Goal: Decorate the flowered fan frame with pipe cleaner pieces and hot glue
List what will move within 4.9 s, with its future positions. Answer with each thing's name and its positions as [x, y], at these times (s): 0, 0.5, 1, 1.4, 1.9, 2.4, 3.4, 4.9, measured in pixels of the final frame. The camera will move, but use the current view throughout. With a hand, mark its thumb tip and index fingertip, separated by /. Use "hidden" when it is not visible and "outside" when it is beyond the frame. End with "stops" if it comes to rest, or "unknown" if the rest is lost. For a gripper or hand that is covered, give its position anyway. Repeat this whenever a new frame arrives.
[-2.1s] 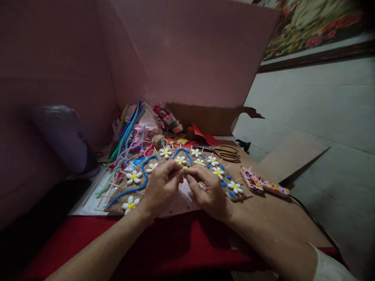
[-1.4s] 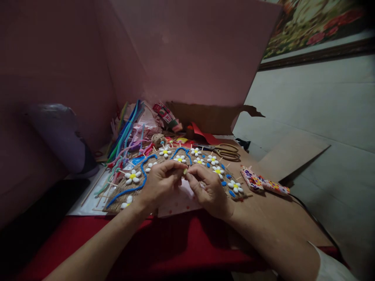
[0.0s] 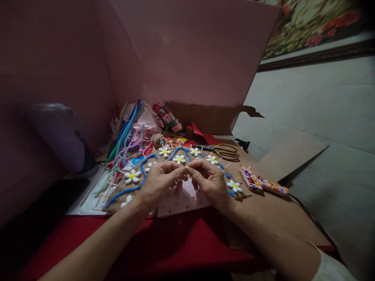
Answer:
left hand: [188, 167]/[187, 176] [190, 171]/[186, 173] [188, 168]/[186, 174] [190, 169]/[187, 173] [189, 168]/[187, 174] [181, 170]/[184, 175] [183, 171]/[185, 172] [182, 175]/[187, 180]

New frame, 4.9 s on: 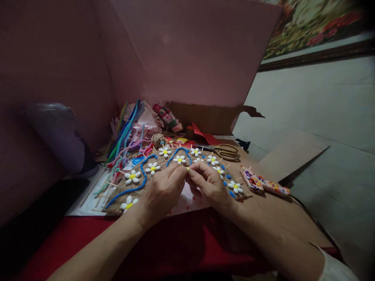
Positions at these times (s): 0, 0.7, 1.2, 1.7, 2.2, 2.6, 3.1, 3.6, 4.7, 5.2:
small light green pipe cleaner piece: [188, 169] [189, 170] [186, 172] [187, 169] [187, 170] [188, 172] [189, 178] [190, 172] [185, 172] [186, 169]
left hand: [183, 176]/[187, 180] [190, 172]/[190, 173] [190, 174]/[186, 176] [186, 172]/[190, 175] [189, 171]/[185, 172] [193, 173]/[187, 176] [196, 177]/[185, 182] [188, 168]/[187, 175] [186, 174]/[188, 171] [185, 172]/[185, 178]
right hand: [189, 170]/[190, 175] [191, 168]/[192, 173] [189, 172]/[191, 177] [189, 170]/[187, 178] [189, 171]/[189, 173] [191, 174]/[192, 174] [189, 179]/[191, 180] [193, 172]/[194, 176] stops

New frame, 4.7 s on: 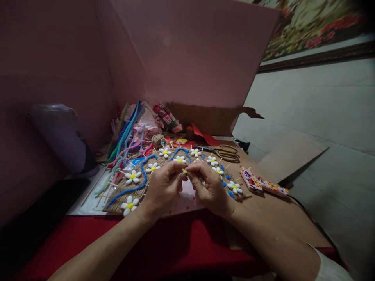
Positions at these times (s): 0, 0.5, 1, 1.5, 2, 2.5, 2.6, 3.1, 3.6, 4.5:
left hand: [186, 174]/[188, 171] [185, 172]/[185, 178] [182, 172]/[182, 177] [179, 176]/[182, 182] [181, 176]/[181, 184] [183, 175]/[181, 184] [184, 176]/[182, 183] [183, 177]/[182, 182] [184, 176]/[181, 187] [182, 181]/[179, 192]
right hand: [190, 174]/[186, 173] [192, 173]/[186, 172] [189, 174]/[185, 174] [187, 177]/[184, 177] [188, 176]/[185, 176] [190, 176]/[188, 181] [190, 177]/[188, 182] [189, 180]/[190, 186] [187, 178]/[189, 184] [188, 181]/[189, 191]

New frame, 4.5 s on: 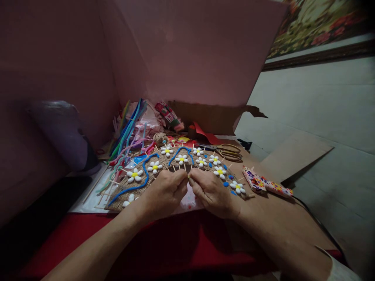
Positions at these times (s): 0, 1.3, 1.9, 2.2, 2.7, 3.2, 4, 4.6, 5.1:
small light green pipe cleaner piece: [189, 176] [191, 174] [189, 167] [190, 166] [190, 164] [188, 165] [191, 170] stops
floral patterned hot glue gun: [264, 183] [264, 183] [264, 183] [264, 183] [258, 180] [280, 152] [228, 186] stops
left hand: [185, 180]/[182, 191] [192, 174]/[191, 178] [191, 170]/[189, 175] [192, 167]/[190, 172] [191, 168]/[191, 168] [190, 169]/[190, 167] [193, 171]/[195, 175] stops
right hand: [190, 180]/[192, 190] [192, 175]/[190, 172] [207, 160]/[201, 158] [237, 139]/[229, 144] [266, 189]/[253, 176] [269, 161]/[276, 173] [217, 202]/[211, 191] [217, 202]/[212, 195] [217, 201]/[209, 190]

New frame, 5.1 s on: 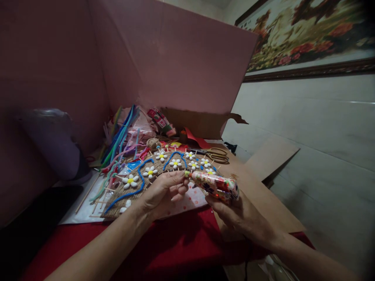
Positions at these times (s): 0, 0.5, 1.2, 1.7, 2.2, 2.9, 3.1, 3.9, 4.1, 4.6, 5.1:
small light green pipe cleaner piece: [187, 173] [187, 173] [188, 174] [186, 175] [187, 174] [185, 173] [184, 172] [185, 171] [185, 172] [185, 172] [179, 166]
floral patterned hot glue gun: [218, 185] [219, 185] [220, 180] [216, 182] [216, 179] [239, 164] [242, 162] [244, 180] [246, 182] stops
left hand: [187, 175]/[189, 179] [187, 175]/[188, 179] [186, 174]/[189, 179] [187, 173]/[189, 179] [186, 175]/[189, 179] [184, 172]/[185, 176] [185, 171]/[186, 176] [186, 171]/[187, 175] [185, 170]/[187, 176] [186, 170]/[187, 176] [179, 167]/[179, 171]
right hand: [210, 199]/[203, 191] [211, 199]/[204, 182] [210, 197]/[203, 190] [204, 195]/[201, 195] [206, 189]/[202, 191] [226, 173]/[232, 185] [235, 169]/[237, 172] [245, 186]/[238, 174] [256, 170]/[250, 171] unknown

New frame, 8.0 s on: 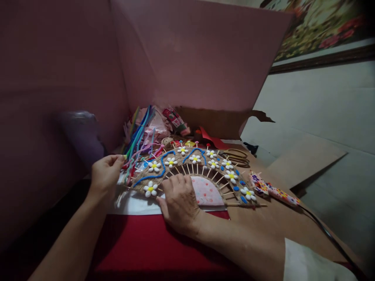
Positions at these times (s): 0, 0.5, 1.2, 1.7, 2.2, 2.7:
small light green pipe cleaner piece: [125, 157] [132, 161] [133, 161] stops
left hand: [127, 158]/[127, 159] [136, 160]/[135, 163] [138, 163]/[138, 164] stops

